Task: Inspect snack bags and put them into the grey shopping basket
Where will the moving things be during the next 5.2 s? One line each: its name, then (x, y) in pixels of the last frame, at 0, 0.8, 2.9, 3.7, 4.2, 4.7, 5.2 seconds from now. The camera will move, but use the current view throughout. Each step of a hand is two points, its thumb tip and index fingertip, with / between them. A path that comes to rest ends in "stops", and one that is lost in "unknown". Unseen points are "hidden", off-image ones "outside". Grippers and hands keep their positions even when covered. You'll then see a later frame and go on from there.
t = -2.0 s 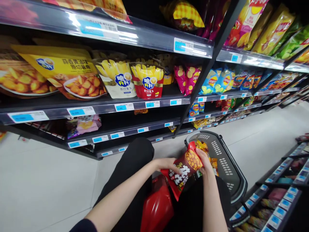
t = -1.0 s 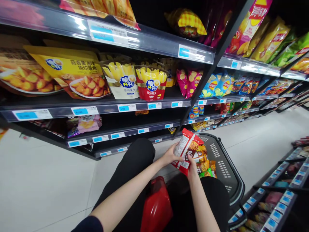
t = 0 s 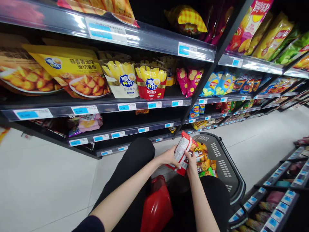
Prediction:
red peanut snack bag: (183, 153) (194, 156) (193, 151) (194, 148) (191, 155) (188, 151) (188, 150)
left hand: (180, 169)/(182, 147) (184, 165)/(181, 155) (180, 153)/(177, 141) (176, 151)/(177, 145) (181, 149)/(181, 150) unknown
right hand: (185, 151)/(187, 147) (207, 150)/(207, 149) (210, 151)/(207, 147) (209, 152)/(210, 151) (206, 152)/(205, 151) (203, 151)/(202, 151) (200, 153)/(201, 151)

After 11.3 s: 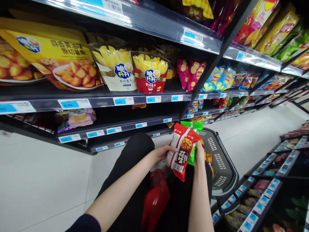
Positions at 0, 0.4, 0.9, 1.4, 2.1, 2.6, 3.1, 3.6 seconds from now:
red peanut snack bag: (182, 151) (177, 149) (174, 146) (172, 140) (172, 140) (173, 141) (176, 143) (177, 144)
green snack bag: (194, 134) (196, 144) (198, 143) (213, 149) (204, 149) (200, 152) stops
left hand: (177, 152)/(182, 145) (173, 147)/(179, 143) (169, 140)/(178, 140) (173, 137)/(173, 132) (174, 137)/(174, 133) (176, 139)/(176, 135) (178, 143)/(178, 136) (178, 143)/(178, 138)
right hand: (197, 141)/(192, 139) (196, 145)/(193, 140) (203, 145)/(198, 140) (218, 151)/(207, 142) (204, 151)/(204, 146) (198, 153)/(202, 148) (197, 153)/(201, 147) (196, 153)/(201, 145)

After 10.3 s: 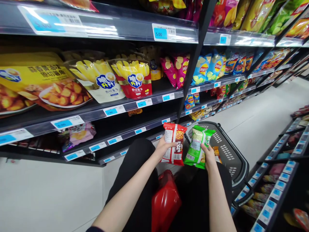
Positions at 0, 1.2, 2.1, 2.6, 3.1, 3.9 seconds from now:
red peanut snack bag: (174, 144) (173, 144) (181, 167) (184, 169) (187, 172) (187, 164)
green snack bag: (199, 147) (197, 148) (204, 138) (202, 146) (206, 151) (206, 146)
left hand: (179, 143)/(174, 135) (179, 145)/(172, 135) (182, 161)/(183, 160) (185, 176)/(184, 168) (189, 181)/(186, 170) (186, 168)/(186, 163)
right hand: (201, 144)/(201, 142) (198, 145)/(199, 142) (201, 143)/(201, 140) (213, 143)/(211, 139) (224, 144)/(222, 144) (219, 144)/(219, 146)

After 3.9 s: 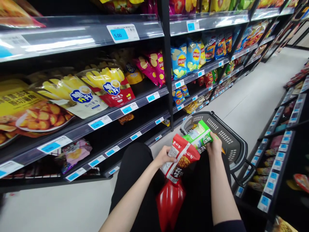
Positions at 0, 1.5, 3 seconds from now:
red peanut snack bag: (180, 159) (169, 148) (167, 138)
green snack bag: (198, 137) (200, 138) (181, 129)
left hand: (178, 163)/(180, 157) (167, 138)/(169, 140) (162, 135)/(166, 133)
right hand: (210, 132)/(211, 134) (201, 135)/(207, 134) (162, 153)/(182, 131)

